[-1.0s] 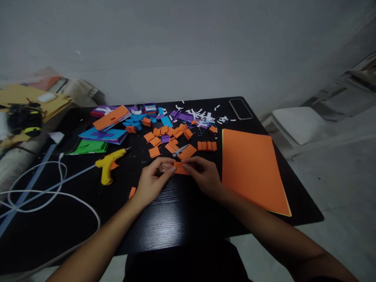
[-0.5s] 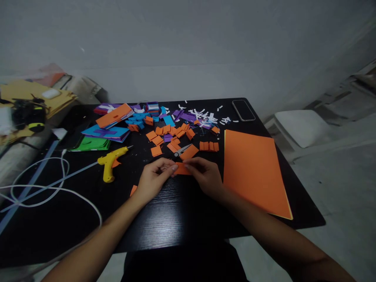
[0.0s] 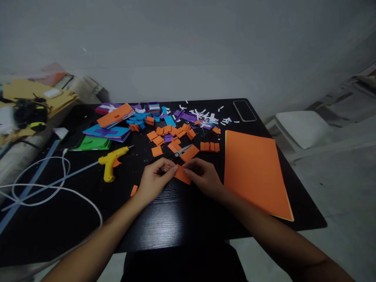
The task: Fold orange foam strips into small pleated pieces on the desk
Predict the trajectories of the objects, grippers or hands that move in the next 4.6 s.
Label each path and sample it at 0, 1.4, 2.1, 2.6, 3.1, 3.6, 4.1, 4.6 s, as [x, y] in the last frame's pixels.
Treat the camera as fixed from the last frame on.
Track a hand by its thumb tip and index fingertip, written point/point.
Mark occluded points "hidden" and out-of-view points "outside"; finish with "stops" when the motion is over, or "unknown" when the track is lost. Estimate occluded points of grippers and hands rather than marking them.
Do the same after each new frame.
orange foam strip: [183, 175] [183, 179] [181, 181] [175, 178] [182, 176] [178, 176] [179, 174] [179, 173]

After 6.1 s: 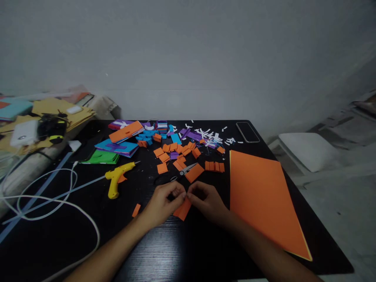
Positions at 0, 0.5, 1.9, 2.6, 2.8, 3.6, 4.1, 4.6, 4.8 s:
orange foam strip: [183, 208] [179, 201] [185, 196] [185, 196] [186, 192] [183, 203] [182, 205] [182, 198] [184, 204]
left hand: [184, 193]/[184, 199] [181, 186]/[179, 191] [178, 188]/[185, 183] [178, 186]/[183, 183] [180, 186]/[183, 186] [180, 191]/[184, 193] [182, 191]/[182, 195] [180, 185]/[179, 189] [182, 191]/[183, 195]
right hand: [186, 195]/[188, 197] [187, 191]/[188, 192] [188, 185]/[189, 187] [188, 187]/[185, 184] [187, 186]/[187, 188] [186, 191]/[189, 190] [185, 194]/[190, 191] [189, 188]/[193, 185] [185, 193]/[190, 190]

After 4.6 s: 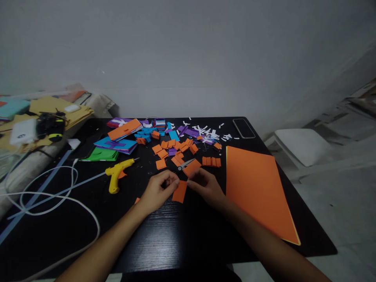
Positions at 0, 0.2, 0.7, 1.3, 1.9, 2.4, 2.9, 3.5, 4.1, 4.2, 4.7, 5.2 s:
orange foam strip: [180, 192] [182, 197] [185, 191] [186, 197] [185, 196] [181, 187] [183, 181] [182, 185] [183, 198] [182, 195] [184, 188] [185, 186]
left hand: [178, 180]/[178, 184] [180, 185]/[181, 189] [174, 179]/[175, 182] [180, 188]/[185, 182] [183, 188]/[185, 183] [178, 179]/[176, 177] [182, 184]/[182, 178] [182, 183]/[182, 180] [181, 182]/[181, 182] [183, 185]/[182, 178] [182, 183]/[181, 177] [184, 186]/[182, 178]

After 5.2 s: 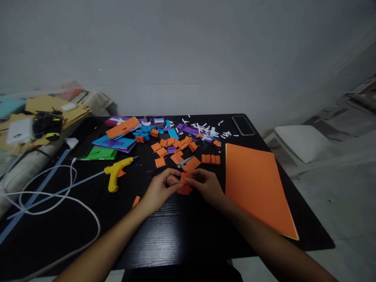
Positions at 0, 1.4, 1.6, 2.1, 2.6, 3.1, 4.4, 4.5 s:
orange foam strip: [185, 184] [183, 190] [180, 193] [179, 192] [182, 185] [181, 188] [181, 190] [182, 191]
left hand: [184, 184]/[181, 176] [183, 181]/[179, 186] [183, 180]/[181, 186] [181, 179]/[181, 186] [178, 174]/[179, 181] [182, 179]/[182, 179] [181, 179]/[180, 183] [182, 180]/[181, 185]
right hand: [185, 180]/[186, 177] [185, 179]/[187, 181] [183, 182]/[184, 184] stops

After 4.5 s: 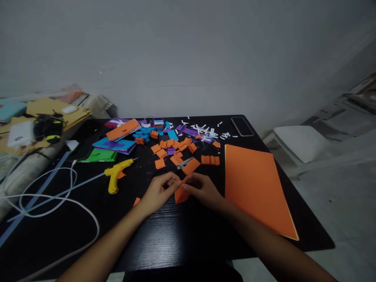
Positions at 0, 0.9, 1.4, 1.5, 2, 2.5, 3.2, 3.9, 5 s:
orange foam strip: [182, 193] [183, 194] [185, 193] [186, 193] [181, 180] [191, 192] [183, 191] [183, 192] [175, 198]
left hand: [182, 182]/[181, 186] [183, 181]/[181, 186] [181, 180]/[178, 186] [181, 181]/[178, 186] [173, 171]/[173, 177] [179, 179]/[183, 181] [182, 180]/[179, 182] [181, 181]/[180, 180] [177, 180]/[178, 183]

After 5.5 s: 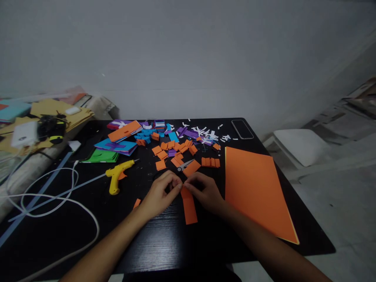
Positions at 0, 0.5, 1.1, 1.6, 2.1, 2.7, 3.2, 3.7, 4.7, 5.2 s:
orange foam strip: [189, 204] [180, 194] [179, 195] [180, 196] [179, 197] [180, 199] [187, 206] [184, 204] [180, 203] [188, 199]
left hand: [181, 184]/[181, 187] [178, 180]/[179, 183] [183, 182]/[181, 185] [182, 183]/[182, 186] [181, 182]/[183, 185] [182, 182]/[182, 181] [182, 185]/[184, 185] [177, 185]/[184, 186] [180, 181]/[182, 184] [181, 180]/[182, 179]
right hand: [185, 184]/[185, 186] [188, 176]/[190, 179] [185, 185]/[191, 178] [184, 186]/[186, 182] [185, 185]/[187, 184] [185, 184]/[187, 182] [184, 185]/[188, 183] [185, 181]/[185, 183] [183, 185]/[185, 184] [183, 186]/[183, 182]

